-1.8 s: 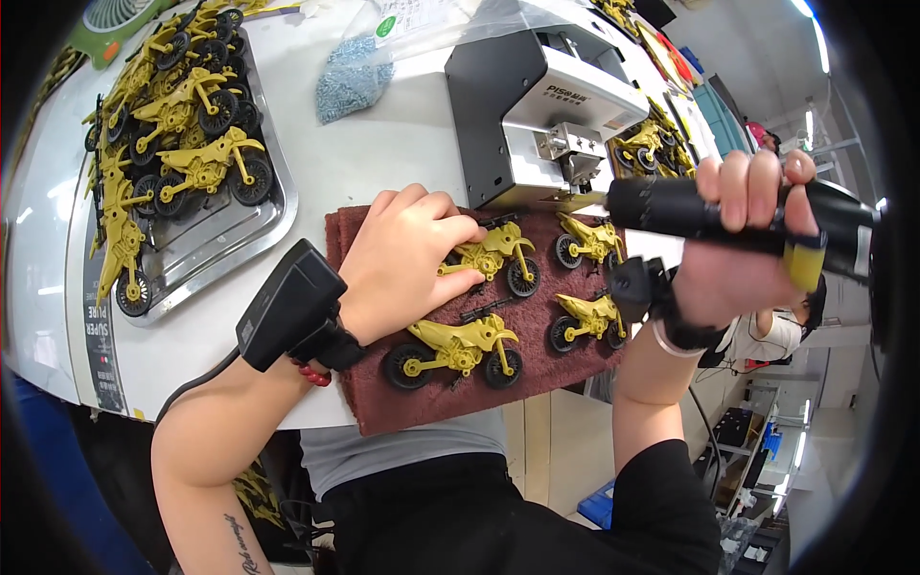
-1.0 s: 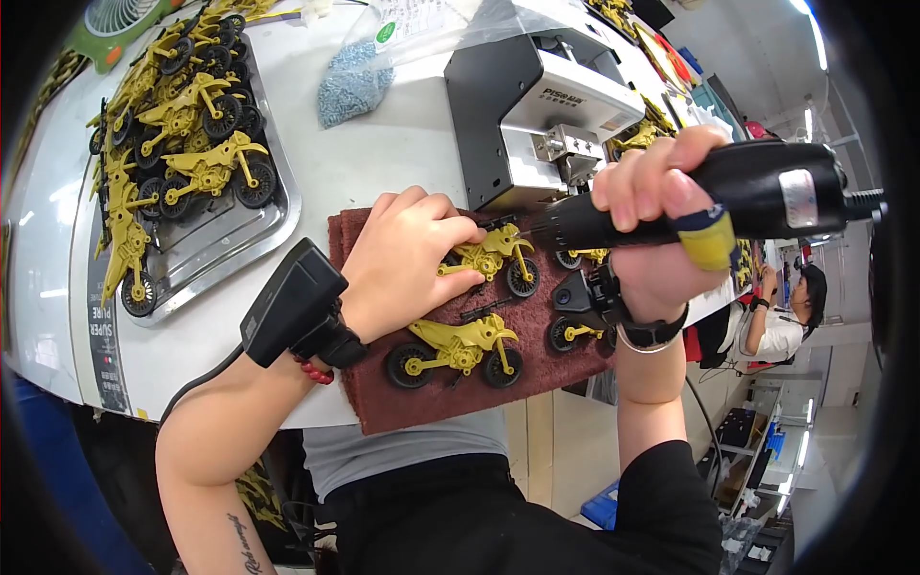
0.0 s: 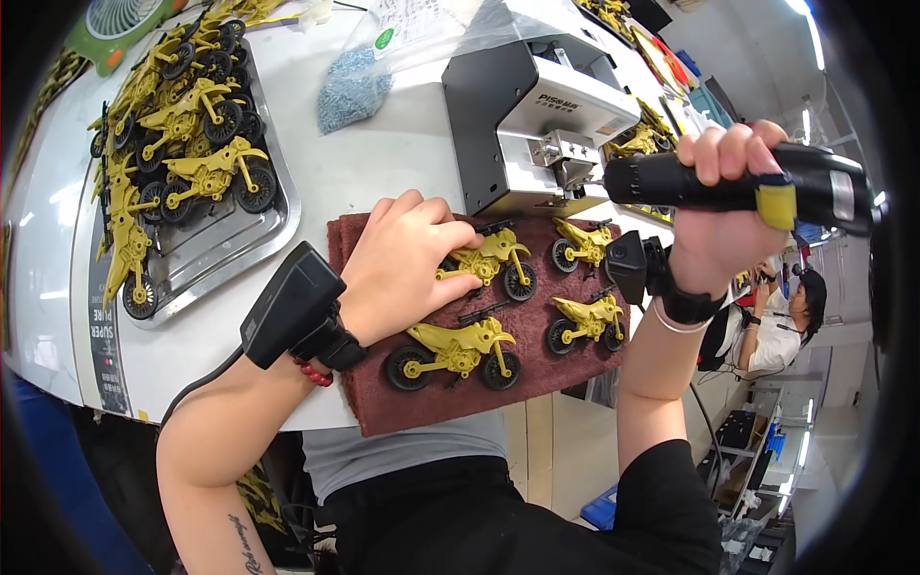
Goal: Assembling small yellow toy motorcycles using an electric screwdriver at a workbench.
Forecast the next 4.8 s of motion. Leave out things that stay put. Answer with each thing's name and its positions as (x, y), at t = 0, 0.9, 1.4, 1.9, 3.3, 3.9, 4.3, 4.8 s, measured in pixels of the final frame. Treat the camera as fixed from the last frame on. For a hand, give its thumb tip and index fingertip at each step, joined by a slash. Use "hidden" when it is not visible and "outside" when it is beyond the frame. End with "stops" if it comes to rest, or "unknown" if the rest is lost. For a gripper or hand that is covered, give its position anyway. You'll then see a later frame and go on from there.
black electric screwdriver: (736, 184) (679, 269) (682, 275) (717, 258) (616, 224) (744, 193) (714, 156) (606, 151)
left hand: (469, 279)/(469, 246) (468, 278)/(470, 245) (469, 282)/(480, 247) (468, 281)/(478, 247) (539, 357)/(533, 305) (538, 358)/(531, 264) (537, 357)/(528, 264) (539, 359)/(516, 269)
right hand: (764, 155)/(760, 146) (666, 270)/(679, 240) (676, 282)/(685, 222) (753, 264)/(751, 185) (513, 263)/(557, 191) (771, 168)/(770, 153) (719, 130)/(719, 122) (559, 145)/(575, 119)

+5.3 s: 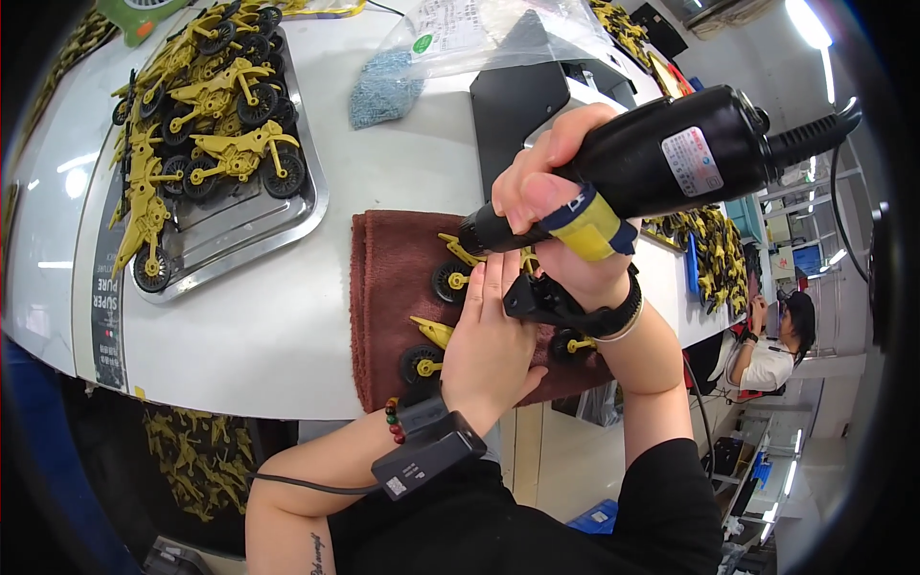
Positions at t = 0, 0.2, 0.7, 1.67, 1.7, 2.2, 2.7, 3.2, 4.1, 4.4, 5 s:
black electric screwdriver: (625, 172) (715, 225) (718, 195) (650, 387) (649, 388) (619, 394) (733, 193) (690, 311) (662, 342) (745, 213) (686, 354)
left hand: (538, 362)/(521, 283) (546, 363)/(536, 274) (459, 391)/(467, 334) (470, 374)/(480, 326) stops
right hand: (520, 187)/(550, 151) (724, 205)/(738, 184) (730, 169)/(734, 162) (640, 440)/(674, 383) (633, 438)/(667, 382) (586, 448)/(626, 399) (771, 182)/(762, 166) (726, 333)/(735, 283) (655, 381)/(690, 323) (788, 210)/(783, 195) (707, 384)/(726, 334)

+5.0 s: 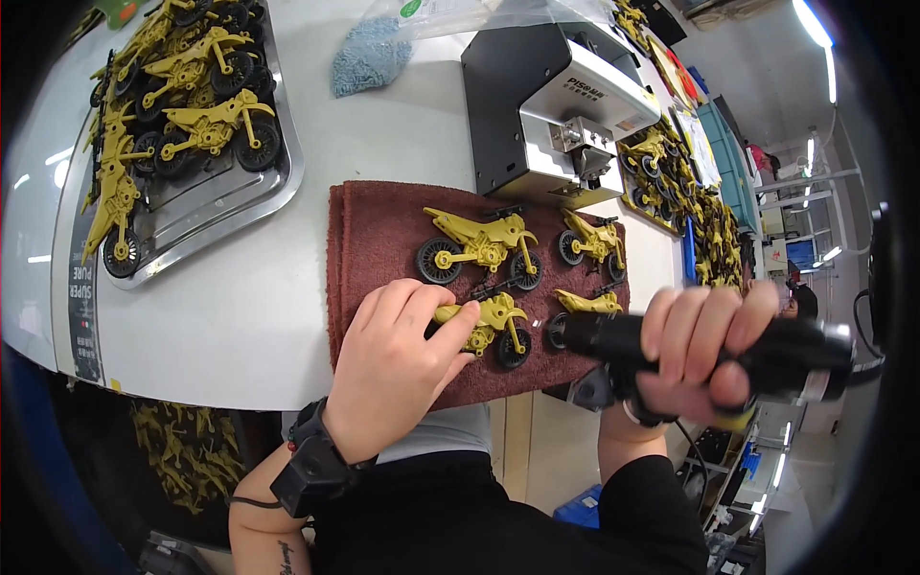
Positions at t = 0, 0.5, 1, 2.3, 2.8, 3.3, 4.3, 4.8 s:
black electric screwdriver: (707, 349) (687, 390) (679, 391) (736, 208) (626, 430) (612, 447) (695, 283) (631, 318)
left hand: (462, 359)/(472, 313) (463, 361)/(479, 312) (467, 355)/(491, 312) (495, 363)/(518, 312) (523, 355)/(531, 310) (520, 359)/(530, 307) (510, 362)/(526, 315) (508, 379)/(519, 340)
right hand: (730, 384)/(748, 330) (670, 432)/(702, 378) (659, 433)/(690, 386) (762, 187)/(761, 177) (589, 503)/(645, 429) (519, 496)/(576, 439) (746, 294)/(750, 235) (562, 360)/(622, 268)

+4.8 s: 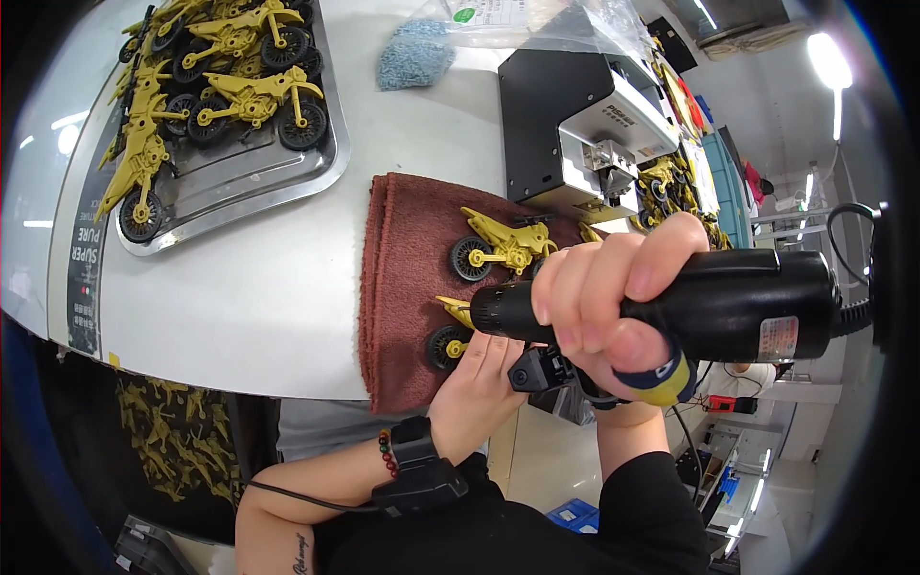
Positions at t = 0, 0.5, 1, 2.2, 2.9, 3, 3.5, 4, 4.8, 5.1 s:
black electric screwdriver: (661, 308) (701, 314) (743, 204) (718, 370) (706, 369) (728, 376) (747, 208) (742, 315) (716, 334) (759, 309)
left hand: (514, 378)/(527, 341) (515, 370)/(534, 324) (560, 397)/(579, 318) (564, 352)/(577, 318) stops
right hand: (610, 339)/(652, 269) (717, 329)/(732, 284) (745, 172)/(752, 166) (724, 386)/(734, 361) (692, 391)/(715, 365) (730, 406)/(753, 376) (775, 192)/(767, 172) (761, 321)/(765, 299) (708, 333)/(719, 317) (799, 323)/(800, 312)

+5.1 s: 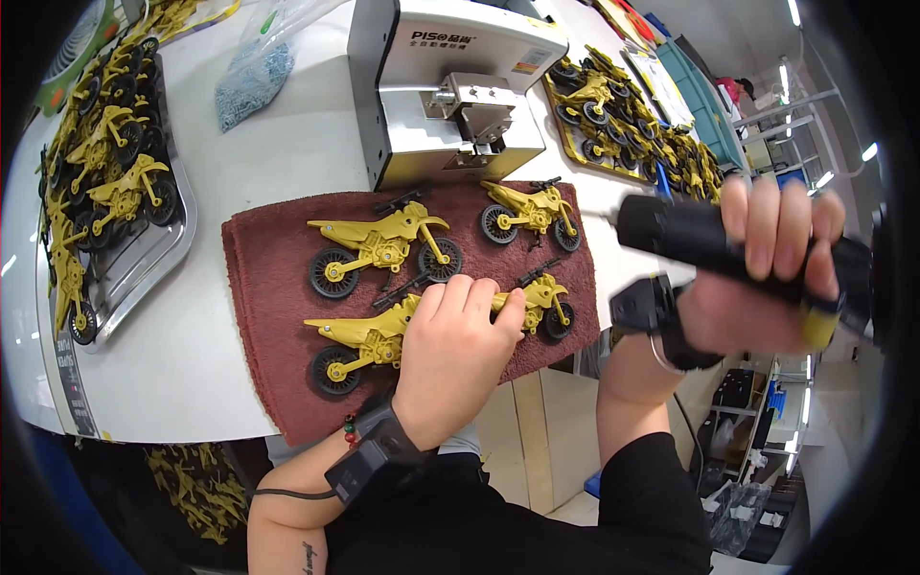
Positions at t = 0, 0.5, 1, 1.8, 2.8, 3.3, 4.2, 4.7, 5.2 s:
black electric screwdriver: (750, 247) (669, 72) (728, 346) (695, 342) (667, 112) (670, 364) (732, 248) (679, 99) (663, 288)
left hand: (510, 339)/(516, 300) (509, 337)/(517, 297) (510, 339)/(515, 299) (507, 337)/(517, 298) (544, 340)/(557, 298) (555, 339)/(556, 289) (549, 343)/(559, 294) (545, 337)/(558, 290) (544, 352)/(554, 308)
right hand: (819, 263)/(817, 242) (676, 34)/(665, 24) (752, 364)/(762, 331) (694, 352)/(711, 322) (712, 87)/(701, 75) (671, 422)/(704, 356) (815, 261)/(810, 241) (690, 66)/(680, 53) (648, 306)/(666, 257)

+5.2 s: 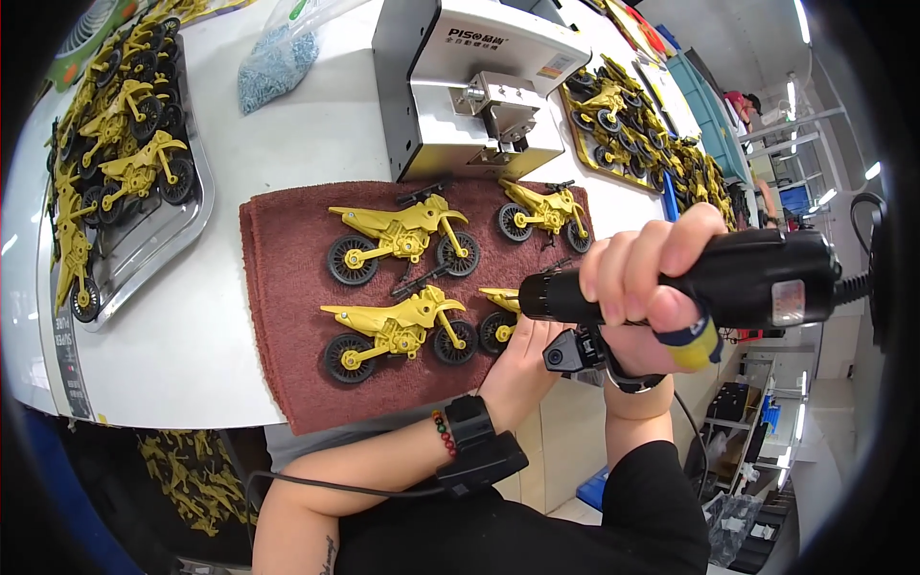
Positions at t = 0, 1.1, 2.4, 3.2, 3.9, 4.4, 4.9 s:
black electric screwdriver: (680, 283) (661, 235) (658, 228) (716, 90) (698, 315) (663, 291) (731, 115)
left hand: (549, 351)/(561, 309) (558, 339)/(563, 294) (557, 338)/(565, 290) (555, 336)/(570, 289) (558, 353)/(575, 302) (554, 339)/(556, 328) (553, 337)/(571, 288)
right hand: (667, 299)/(682, 255) (635, 229)/(657, 182) (649, 218)/(666, 175) (758, 46)/(747, 46) (678, 340)/(710, 275) (622, 313)/(649, 261) (788, 105)/(765, 88)

